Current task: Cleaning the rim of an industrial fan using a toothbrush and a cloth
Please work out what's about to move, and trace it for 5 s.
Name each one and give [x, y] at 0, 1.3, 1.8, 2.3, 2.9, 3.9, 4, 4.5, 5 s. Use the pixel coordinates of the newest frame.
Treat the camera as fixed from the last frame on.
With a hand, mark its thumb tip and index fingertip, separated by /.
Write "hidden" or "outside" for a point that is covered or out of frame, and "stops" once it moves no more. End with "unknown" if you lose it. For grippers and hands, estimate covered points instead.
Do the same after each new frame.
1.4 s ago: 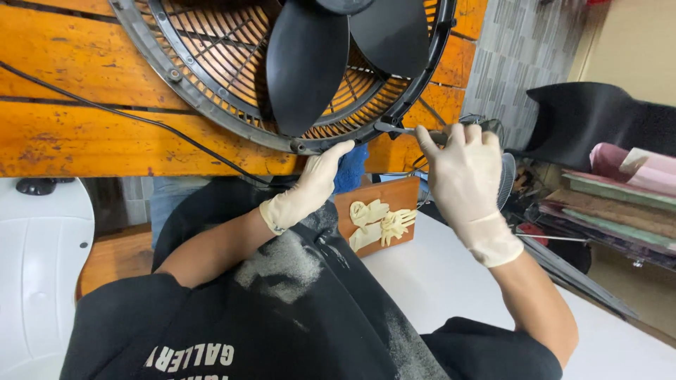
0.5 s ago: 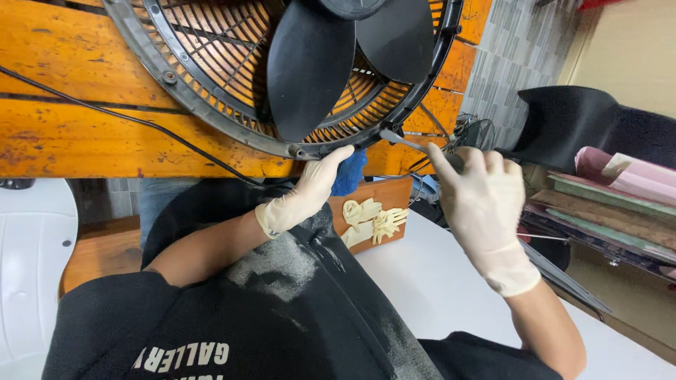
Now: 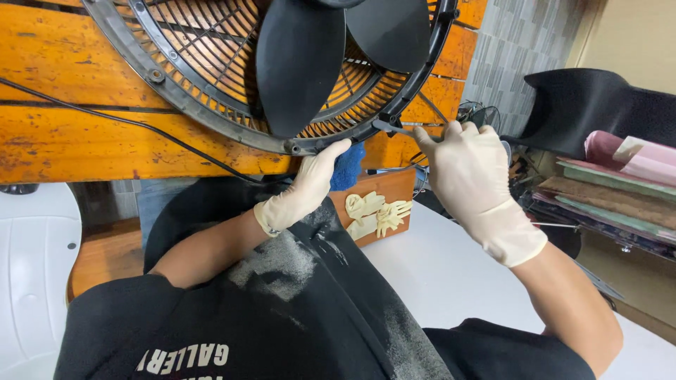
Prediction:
light blue toothbrush: [407, 132] [419, 124] [438, 115] [410, 179] [419, 158] [401, 149] [395, 149] [380, 152] [385, 134]
left hand: [365, 131]/[347, 140] [364, 125]/[352, 134] [364, 132]/[349, 137] [356, 138]/[368, 149] [342, 160]/[351, 153] [368, 135]/[337, 117] [369, 141]/[337, 121] [367, 144]/[341, 128] [364, 140]/[340, 126]
right hand: [440, 147]/[419, 132] [438, 147]/[435, 145] [455, 137]/[446, 129] [445, 197]/[427, 182] [452, 182]/[433, 164] [418, 177]/[414, 158] [411, 181]/[406, 160] [397, 189]/[392, 167] [418, 132]/[401, 129]

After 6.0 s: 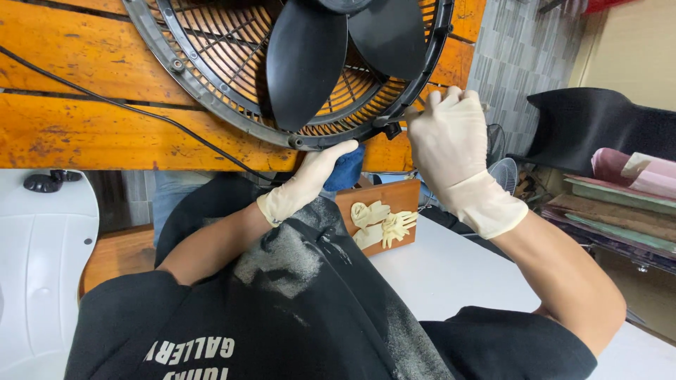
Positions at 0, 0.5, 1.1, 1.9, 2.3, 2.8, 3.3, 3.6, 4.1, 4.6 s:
light blue toothbrush: [399, 118] [397, 128] [404, 140] [372, 196] [416, 157] [384, 131] [386, 125] [400, 116] [406, 120] [357, 189]
blue cloth: [345, 169] [345, 171] [348, 172] [340, 188] [321, 175] [330, 170] [330, 176] [330, 171] [330, 172] [334, 181]
left hand: [370, 133]/[350, 131] [365, 134]/[349, 137] [364, 142]/[354, 150] [334, 154]/[351, 163] [330, 179]/[330, 159] [347, 143]/[340, 158] [342, 145]/[334, 162] [340, 142]/[331, 159] [341, 141]/[332, 158] [337, 158]/[348, 163]
right hand: [426, 123]/[416, 117] [425, 134]/[408, 127] [423, 166]/[415, 140] [389, 212]/[369, 195] [436, 190]/[419, 171] [412, 171]/[396, 152] [420, 159]/[401, 144] [428, 156]/[412, 128] [436, 159]/[422, 138] [379, 203]/[364, 186]

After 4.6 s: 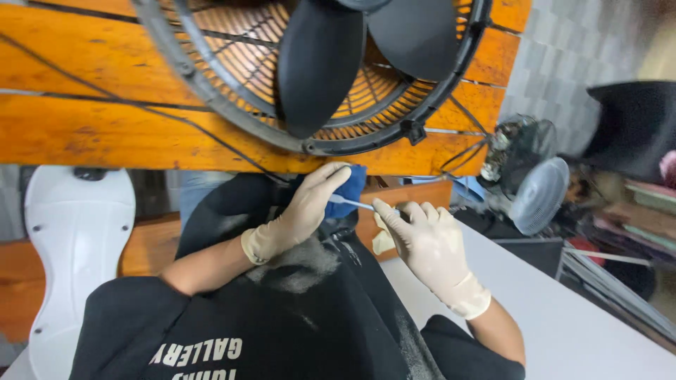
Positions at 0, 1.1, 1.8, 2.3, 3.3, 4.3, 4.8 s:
light blue toothbrush: [364, 206] [389, 180] [412, 188] [394, 156] [405, 158] [405, 158] [388, 155]
blue cloth: [346, 190] [186, 119] [179, 138] stops
left hand: [349, 167]/[361, 173] [187, 109]/[150, 81] outside [100, 93]/[125, 107] [332, 204]/[341, 183] [327, 207]/[340, 195] [317, 167]/[332, 168]
right hand: [391, 217]/[375, 199] [408, 201]/[402, 180] [422, 199]/[423, 185] [384, 158]/[394, 150] [340, 200]/[342, 195] [317, 218]/[315, 221] [379, 176]/[395, 154]

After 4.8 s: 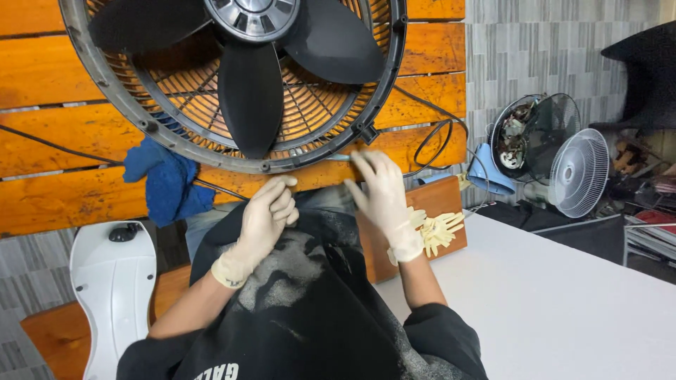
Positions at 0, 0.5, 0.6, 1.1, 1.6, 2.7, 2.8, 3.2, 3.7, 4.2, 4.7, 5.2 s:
light blue toothbrush: [342, 157] [442, 152] [437, 119] [377, 110] [420, 68] [398, 121] [403, 115] [373, 116] [386, 118] [379, 124] [414, 138] [380, 137]
left hand: [284, 183]/[296, 180] [308, 165]/[314, 183] [305, 167]/[312, 184] [288, 172]/[271, 199] [290, 171]/[268, 199] [293, 183]/[297, 192] [295, 187]/[302, 181] [298, 185]/[303, 178] [298, 180]/[303, 184] [297, 180]/[302, 186] [286, 207]/[286, 199] [184, 191]/[160, 178]
right hand: [346, 179]/[351, 155] [464, 147]/[470, 158] [458, 107]/[475, 124] [391, 69]/[417, 77] [429, 34]/[464, 35] [448, 101]/[451, 119] [450, 97]/[457, 112] [413, 94]/[417, 111] [428, 103]/[429, 116] [418, 114]/[422, 123] [427, 153]/[443, 157] [380, 143]/[391, 124]

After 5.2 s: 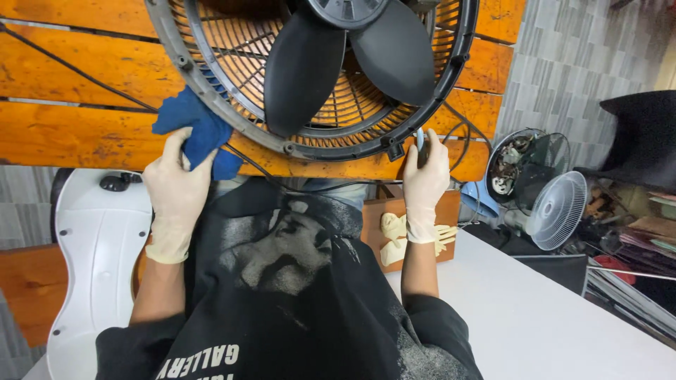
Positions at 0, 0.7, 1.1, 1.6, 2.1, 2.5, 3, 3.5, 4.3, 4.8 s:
light blue toothbrush: [420, 140] [445, 162] [425, 179] [442, 189] [476, 227] [449, 153] [457, 87] [448, 103] stops
blue cloth: [199, 129] [249, 187] [348, 188] [368, 196] [401, 194] [329, 172] [310, 194] [317, 215] [350, 197] [346, 181]
left hand: [212, 152]/[192, 134] [242, 214]/[251, 209] [347, 174]/[335, 197] [367, 191]/[351, 219] [357, 201]/[327, 218] [294, 159]/[278, 194] [303, 196]/[291, 221] [324, 198]/[313, 232] [318, 169]/[351, 193] [304, 157]/[358, 170]
right hand: [415, 146]/[432, 130] [452, 184]/[447, 169] [440, 190]/[438, 188] [435, 213]/[438, 189] [448, 213]/[457, 208] [440, 166]/[466, 140] [453, 89]/[468, 64] [344, 235]/[354, 173] [367, 194]/[379, 171] [341, 199]/[340, 189]

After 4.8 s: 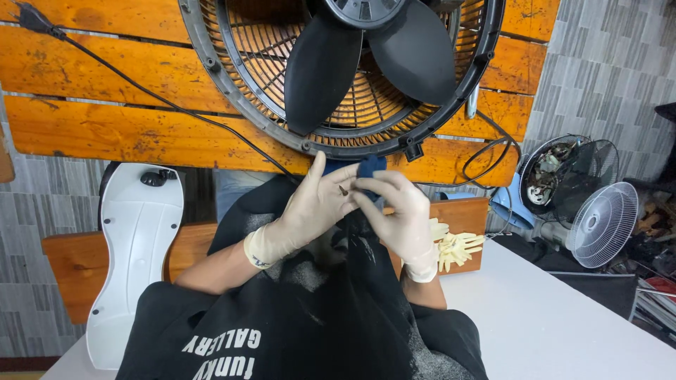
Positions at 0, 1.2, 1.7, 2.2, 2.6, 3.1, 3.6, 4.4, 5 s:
blue cloth: [362, 173] [382, 200] [367, 148] [382, 190] [387, 195] [386, 183] [387, 173] [396, 145] [385, 150]
small metal bit: [344, 191] hidden [422, 161] hidden hidden hidden hidden hidden hidden
left hand: [322, 148]/[376, 163] [372, 198]/[401, 182] [364, 133]/[368, 125] [364, 230]/[395, 213] [385, 196]/[399, 163] [383, 180]/[395, 158] [401, 167]/[411, 151] [395, 141]/[391, 144] [395, 137]/[396, 132]
right hand: [355, 191]/[355, 180] [417, 207]/[413, 220] [425, 168]/[425, 166] [377, 181]/[376, 189] [378, 196]/[375, 209] [380, 177]/[389, 192] [408, 173]/[398, 177] [441, 147]/[447, 133] [414, 145]/[414, 141]

